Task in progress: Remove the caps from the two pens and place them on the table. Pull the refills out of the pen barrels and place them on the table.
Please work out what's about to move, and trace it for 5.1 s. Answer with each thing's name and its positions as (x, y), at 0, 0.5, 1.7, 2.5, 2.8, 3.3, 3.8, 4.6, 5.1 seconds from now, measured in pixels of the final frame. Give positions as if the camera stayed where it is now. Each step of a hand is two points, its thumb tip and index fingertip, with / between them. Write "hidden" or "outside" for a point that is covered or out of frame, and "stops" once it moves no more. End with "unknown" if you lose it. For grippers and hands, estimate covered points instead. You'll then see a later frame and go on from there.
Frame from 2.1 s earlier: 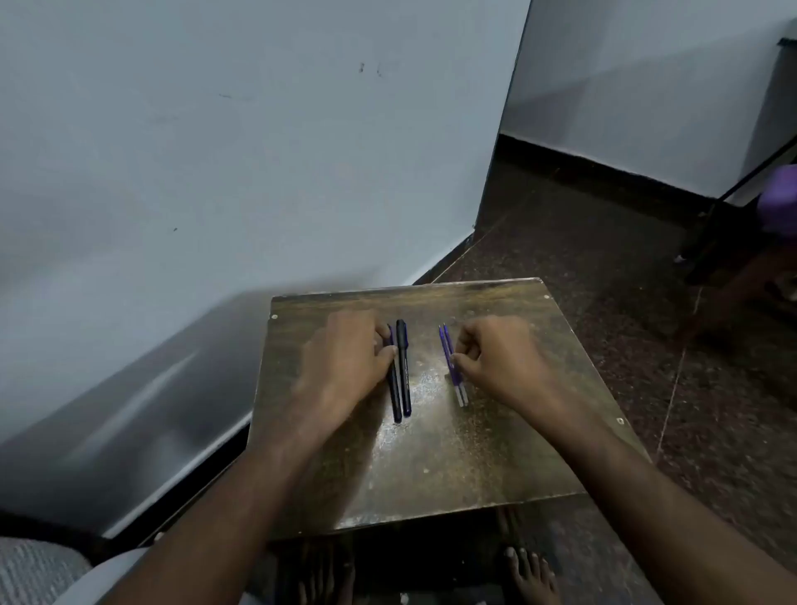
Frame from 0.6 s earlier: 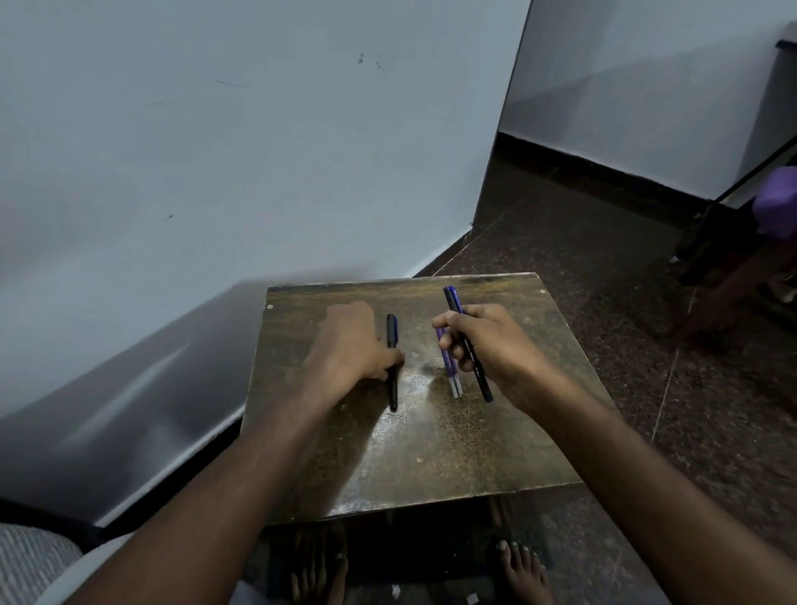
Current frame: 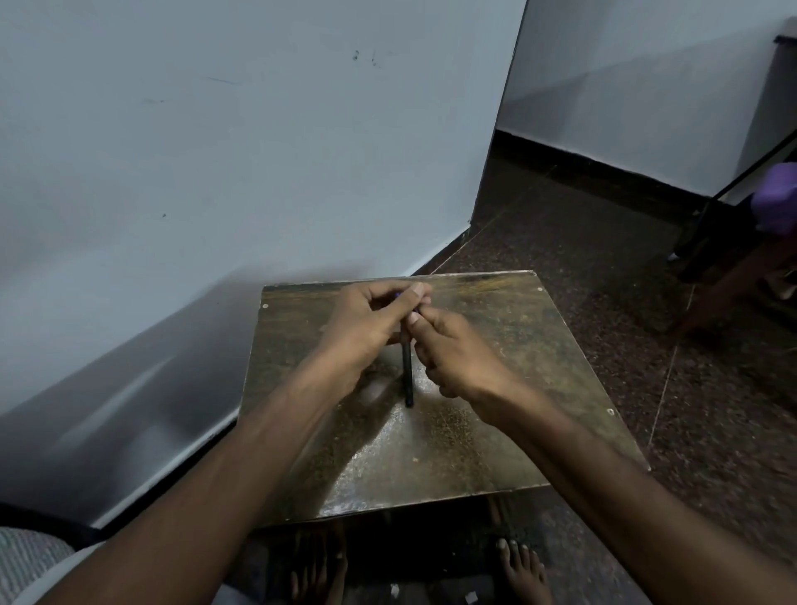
black pen barrel: (464, 361) (462, 375) (424, 354) (423, 352) (423, 348) (421, 356) (419, 365) (426, 372) (431, 365)
black pen cap: (407, 301) (374, 303) hidden hidden hidden hidden hidden (367, 336) (367, 336)
blue-tipped pen grip section: hidden (433, 330) (417, 300) (410, 300) (414, 292) (406, 298) (400, 298) (348, 333) (358, 342)
left hand: (420, 290)/(429, 292) (373, 287)/(366, 284) (418, 295)/(435, 298) (419, 295)/(418, 295) (429, 280)/(419, 294) (434, 300)/(412, 295) (426, 281)/(405, 296) (355, 315)/(343, 335) (395, 295)/(385, 305)
right hand: (412, 310)/(403, 339) (438, 341)/(422, 356) (423, 338)/(407, 342) (422, 334)/(407, 342) (411, 332)/(416, 336) (405, 343)/(417, 339) (393, 350)/(418, 344) (403, 356)/(423, 351) (409, 343)/(429, 344)

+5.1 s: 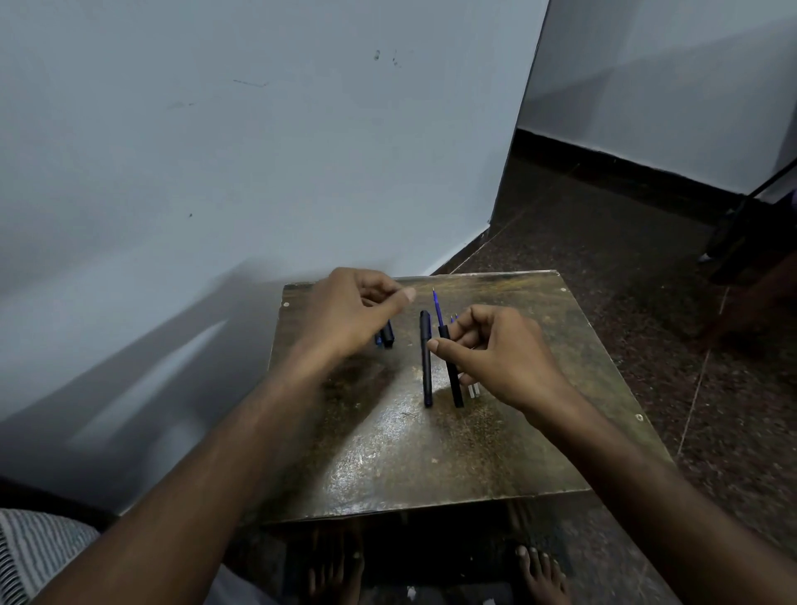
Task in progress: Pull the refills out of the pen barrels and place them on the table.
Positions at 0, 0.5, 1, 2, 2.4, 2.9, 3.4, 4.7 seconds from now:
black pen barrel: (451, 365) (453, 378) (477, 381) (472, 357) (470, 348) (467, 335) (429, 317) (432, 330)
blue ink refill: (438, 312) (423, 302) (452, 319) (454, 319) (449, 297) (469, 279) (526, 332) hidden
left hand: (415, 293)/(405, 304) (418, 282)/(417, 288) (451, 294)/(441, 302) (450, 303)/(452, 305) (427, 267)/(456, 297) (446, 293)/(452, 306) (416, 279)/(419, 290) (422, 290)/(424, 297)
right hand: (429, 342)/(449, 343) (431, 358)/(450, 358) (449, 345)/(451, 344) (477, 305)/(475, 307) (459, 309)/(454, 335) (468, 295)/(464, 318) (541, 333)/(537, 348) (466, 344)/(485, 354)

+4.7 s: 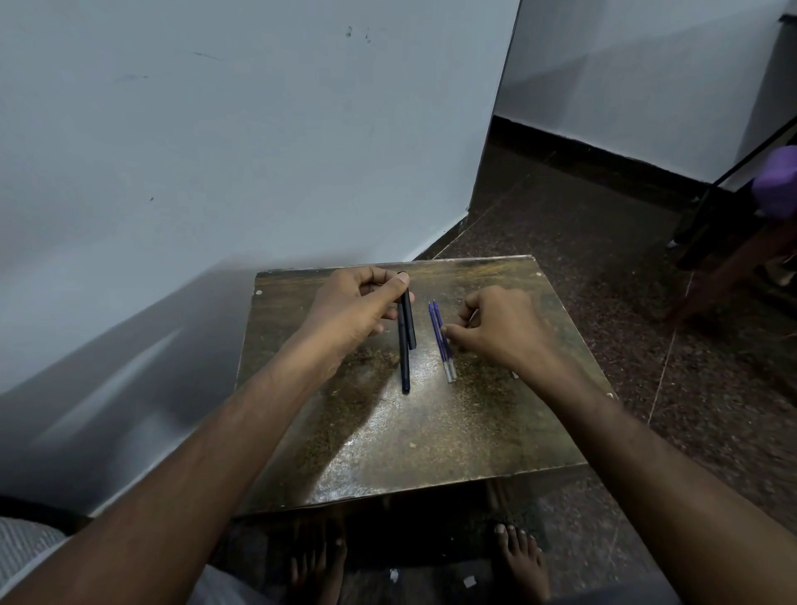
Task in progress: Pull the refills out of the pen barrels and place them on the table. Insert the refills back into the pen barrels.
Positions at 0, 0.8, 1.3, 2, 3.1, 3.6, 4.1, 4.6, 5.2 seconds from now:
black pen barrel: (408, 316) (411, 320) (417, 336) (408, 325) (340, 294) (335, 295) (338, 300) (387, 296) (386, 304)
blue-tipped pen grip section: hidden hidden hidden hidden (354, 319) (351, 315) (380, 273) (446, 252) (442, 269)
blue ink refill: (445, 339) (459, 340) (472, 246) (427, 253) (301, 241) (273, 239) (294, 238) (354, 264) (371, 283)
left hand: (398, 275)/(400, 282) (410, 283)/(410, 287) (434, 312)/(435, 307) (421, 303)/(421, 298) (348, 270)/(343, 264) (341, 270)/(337, 265) (349, 267)/(347, 268) (392, 295)/(401, 286) (390, 309)/(398, 300)
right hand: (443, 329)/(462, 339) (455, 333)/(475, 341) (471, 251)/(472, 250) (433, 274)/(436, 273) (355, 333)/(353, 287) (346, 334)/(341, 309) (367, 293)/(369, 267) (444, 259)/(443, 247) (436, 282)/(434, 264)

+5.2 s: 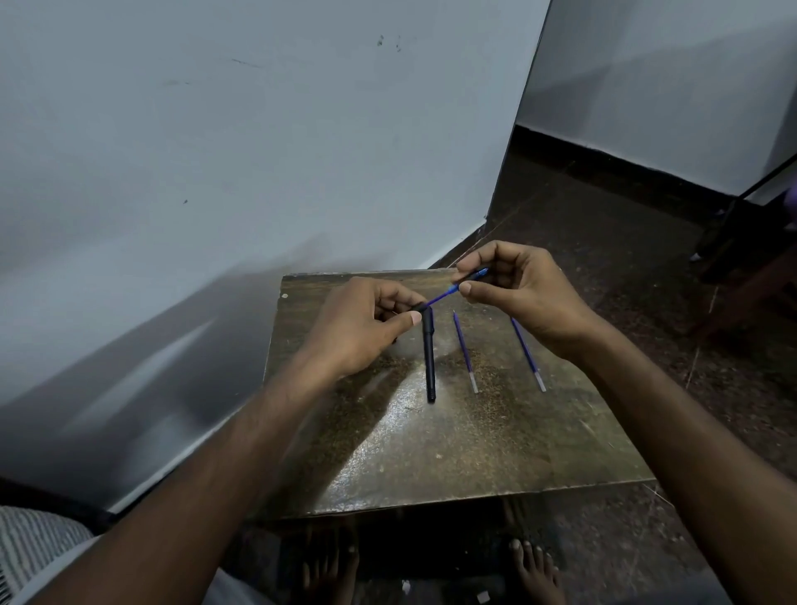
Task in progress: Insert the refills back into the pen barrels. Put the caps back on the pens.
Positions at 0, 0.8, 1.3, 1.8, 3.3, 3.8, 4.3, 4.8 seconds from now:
black pen barrel: (415, 312) (428, 314) (415, 315) (406, 332) (346, 301) (363, 290) (410, 307) (405, 309)
black pen cap: (388, 324) (388, 324) (388, 324) (388, 324) (388, 324) (410, 287) (452, 255) (419, 279)
blue-tipped pen grip section: (472, 278) (453, 290) (440, 282) (438, 280) (367, 271) (383, 258) (425, 283) hidden
left hand: (418, 317)/(427, 308) (430, 309)/(436, 292) (425, 302)/(430, 288) (428, 309)/(431, 300) (363, 294)/(355, 289) (378, 284)/(375, 275) (415, 307)/(414, 296) (406, 310)/(410, 308)
right hand: (466, 291)/(464, 273) (443, 278)/(446, 289) (449, 263)/(430, 268) (435, 274)/(437, 282) (391, 305)/(401, 297) (410, 281)/(406, 279) (457, 253)/(453, 251) (420, 279)/(426, 266)

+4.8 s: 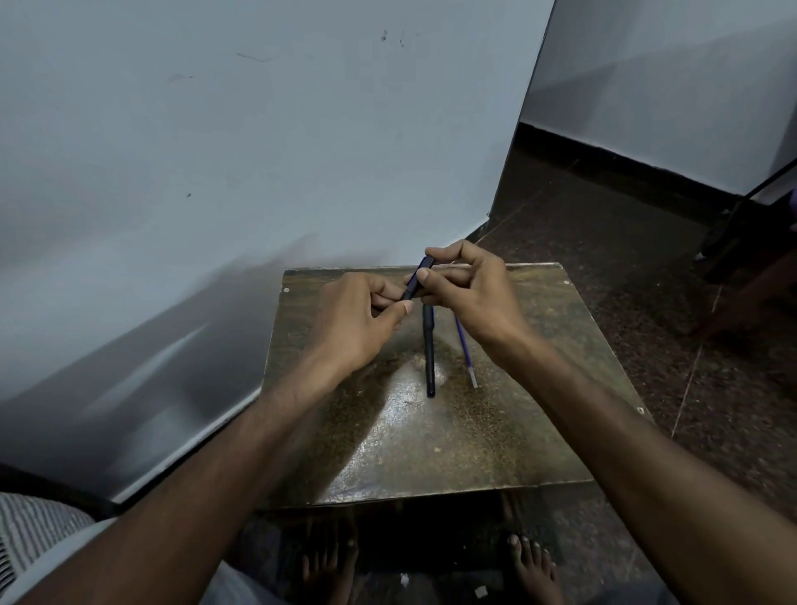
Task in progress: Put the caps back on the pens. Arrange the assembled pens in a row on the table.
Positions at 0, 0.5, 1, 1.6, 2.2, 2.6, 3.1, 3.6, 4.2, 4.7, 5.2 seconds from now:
black pen barrel: (403, 301) (384, 330) (407, 342) (441, 349) stops
black pen barrel: (428, 351) (428, 351) (435, 339) (435, 328) (445, 324) (431, 293) (447, 318) (477, 340) (448, 327) (444, 330) (436, 338)
black pen cap: (420, 274) (394, 299) (400, 310) hidden hidden hidden (430, 310) stops
black pen cap: (428, 317) (428, 317) (434, 306) (434, 281) (434, 272) (419, 273) (413, 273) (410, 321) stops
blue-tipped pen grip section: hidden hidden hidden hidden hidden hidden (438, 307) (449, 302) (439, 273) (433, 275) (418, 279)
left hand: (407, 305)/(411, 303) (401, 315)/(392, 323) (413, 330)/(397, 343) (420, 275)/(430, 279) (430, 270)/(434, 282) (428, 279)/(431, 287) (413, 274)/(414, 280) (416, 314)/(400, 319) (432, 268)/(459, 271) (429, 264)/(443, 267) (440, 260)/(419, 282)
right hand: (420, 274)/(426, 261) (432, 305)/(445, 306) (424, 328)/(455, 341) (439, 321)/(437, 335) (436, 294)/(425, 314) (433, 278)/(417, 286) (444, 303)/(467, 351) (469, 320)/(451, 334) (444, 309)/(424, 320) (438, 324)/(426, 326) (412, 334)/(427, 327)

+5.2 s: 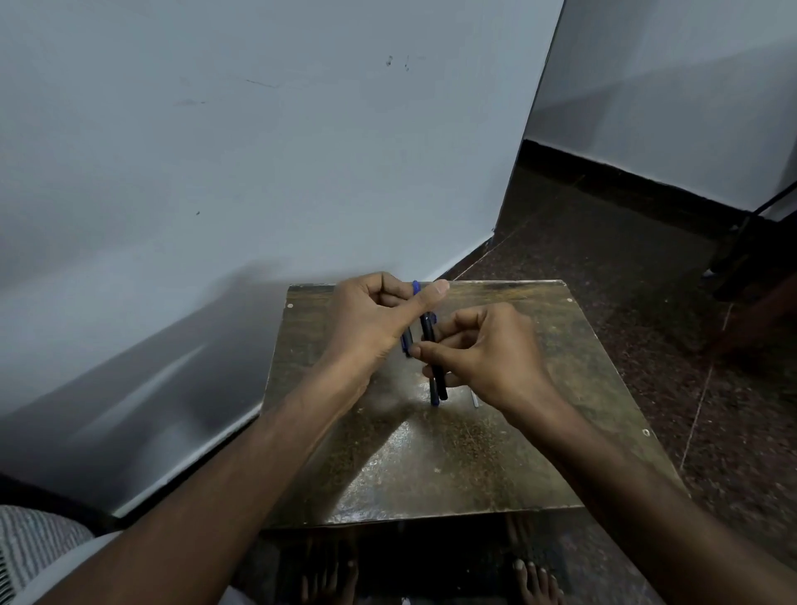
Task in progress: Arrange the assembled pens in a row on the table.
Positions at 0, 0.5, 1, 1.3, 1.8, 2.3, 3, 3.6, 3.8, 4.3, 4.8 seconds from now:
black pen barrel: (436, 357) (439, 361) (446, 360) (445, 361) (446, 373) (460, 369) (450, 369) (480, 363) (459, 367) (445, 357) (433, 340)
blue-tipped pen grip section: (418, 297) (427, 297) (438, 299) (434, 297) (411, 279) (382, 334) (390, 338) (398, 341) hidden hidden hidden
blue ink refill: hidden hidden hidden hidden (424, 318) (439, 321) (436, 313) (430, 310) (466, 347) (460, 345) (544, 325)
left hand: (440, 278)/(420, 300) (444, 280)/(416, 284) (431, 276)/(435, 294) (443, 298)/(433, 296) (419, 271)/(409, 281) (394, 323)/(379, 329) (438, 314)/(434, 319) (414, 281)/(413, 289) (457, 317)/(454, 324) (452, 312)/(451, 317) (438, 313)/(427, 301)
right hand: (412, 352)/(427, 345) (411, 351)/(436, 349) (420, 347)/(443, 345) (418, 352)/(444, 348) (413, 369)/(442, 359) (430, 363)/(456, 358) (424, 353)/(440, 351) (462, 344)/(470, 326) (452, 331)/(452, 320) (454, 325)/(448, 330) (532, 319)/(539, 325)

